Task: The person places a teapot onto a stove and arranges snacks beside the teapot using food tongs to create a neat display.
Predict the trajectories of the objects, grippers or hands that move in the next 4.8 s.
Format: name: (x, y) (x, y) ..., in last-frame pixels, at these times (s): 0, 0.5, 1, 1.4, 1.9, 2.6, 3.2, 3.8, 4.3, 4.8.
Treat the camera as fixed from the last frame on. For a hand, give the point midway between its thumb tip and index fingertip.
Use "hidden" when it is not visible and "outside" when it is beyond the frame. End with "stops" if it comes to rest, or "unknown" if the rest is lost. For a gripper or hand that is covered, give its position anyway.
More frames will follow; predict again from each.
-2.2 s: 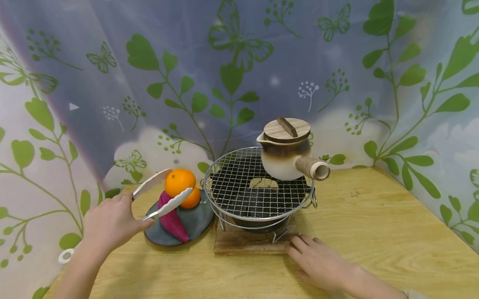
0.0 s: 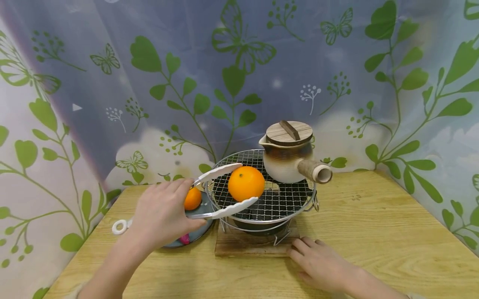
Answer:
metal tongs with white tips: (210, 215) (222, 214) (231, 218) (240, 220) (244, 219) (243, 220) (242, 220) (243, 220) (243, 221) (237, 221)
orange: (246, 184) (262, 183) (273, 189) (282, 191) stops
left hand: (200, 198) (214, 195) (224, 199) (232, 200) (236, 199) (234, 202) (233, 203) (234, 205) (234, 206) (228, 202)

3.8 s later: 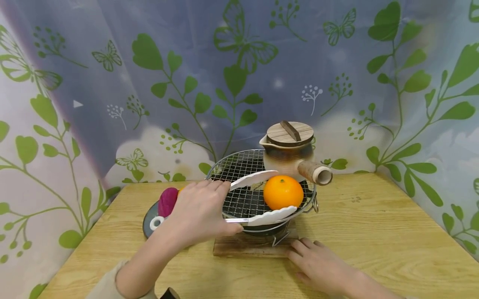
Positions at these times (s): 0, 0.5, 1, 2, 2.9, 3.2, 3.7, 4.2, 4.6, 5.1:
metal tongs with white tips: (242, 220) (242, 221) (236, 221) (204, 206) (171, 194) (164, 195) (164, 202) (171, 207) (172, 211) (175, 213)
left hand: (234, 205) (233, 206) (227, 202) (198, 189) (167, 183) (160, 185) (159, 194) (163, 203) (164, 207) (168, 210)

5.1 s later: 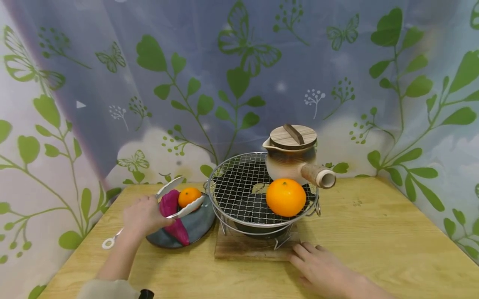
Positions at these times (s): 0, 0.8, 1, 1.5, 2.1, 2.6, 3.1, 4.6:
metal tongs with white tips: (177, 215) (179, 219) (179, 220) (179, 219) (181, 217) (181, 216) (182, 216) (162, 205)
orange: (190, 198) (190, 198) (190, 198) (190, 198) (190, 198) (190, 198) (191, 197) (184, 178)
left hand: (169, 212) (172, 215) (172, 215) (172, 214) (174, 212) (175, 212) (175, 211) (155, 195)

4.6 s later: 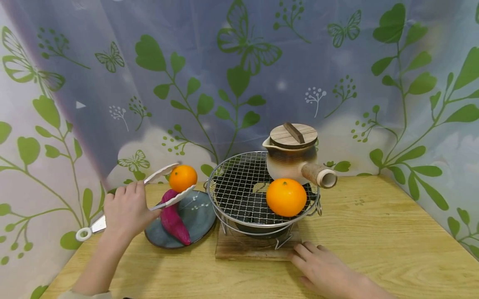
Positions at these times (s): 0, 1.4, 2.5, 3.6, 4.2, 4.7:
metal tongs with white tips: (162, 205) (175, 202) (187, 212) (197, 224) (200, 227) (203, 227)
orange: (183, 179) (201, 170) (224, 178) (237, 194) (240, 199) (243, 199)
left hand: (155, 195) (167, 187) (179, 193) (189, 203) (191, 205) (195, 205)

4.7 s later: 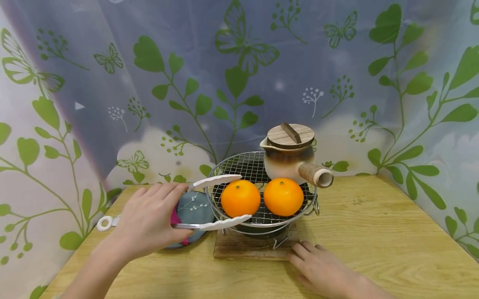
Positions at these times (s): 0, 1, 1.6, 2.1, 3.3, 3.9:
metal tongs with white tips: (201, 227) (203, 229) (197, 226) (182, 216) (158, 214) (157, 217)
left hand: (193, 204) (197, 206) (191, 206) (176, 199) (153, 210) (153, 219)

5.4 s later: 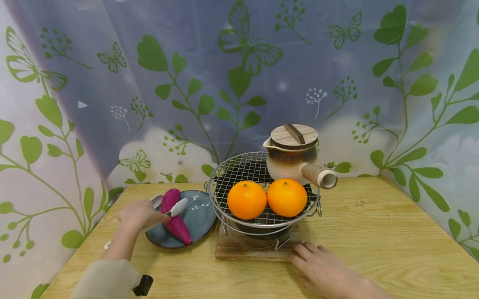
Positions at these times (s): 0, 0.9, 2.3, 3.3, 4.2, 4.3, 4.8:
metal tongs with white tips: (168, 213) (169, 212) (159, 206) (160, 198) (157, 184) (157, 182) (160, 170)
purple sweet potato: (174, 220) (174, 219) (166, 213) (166, 203) (166, 187) (167, 186) (170, 175)
left hand: (165, 216) (166, 215) (157, 211) (156, 200) (153, 189) (153, 186) (155, 174)

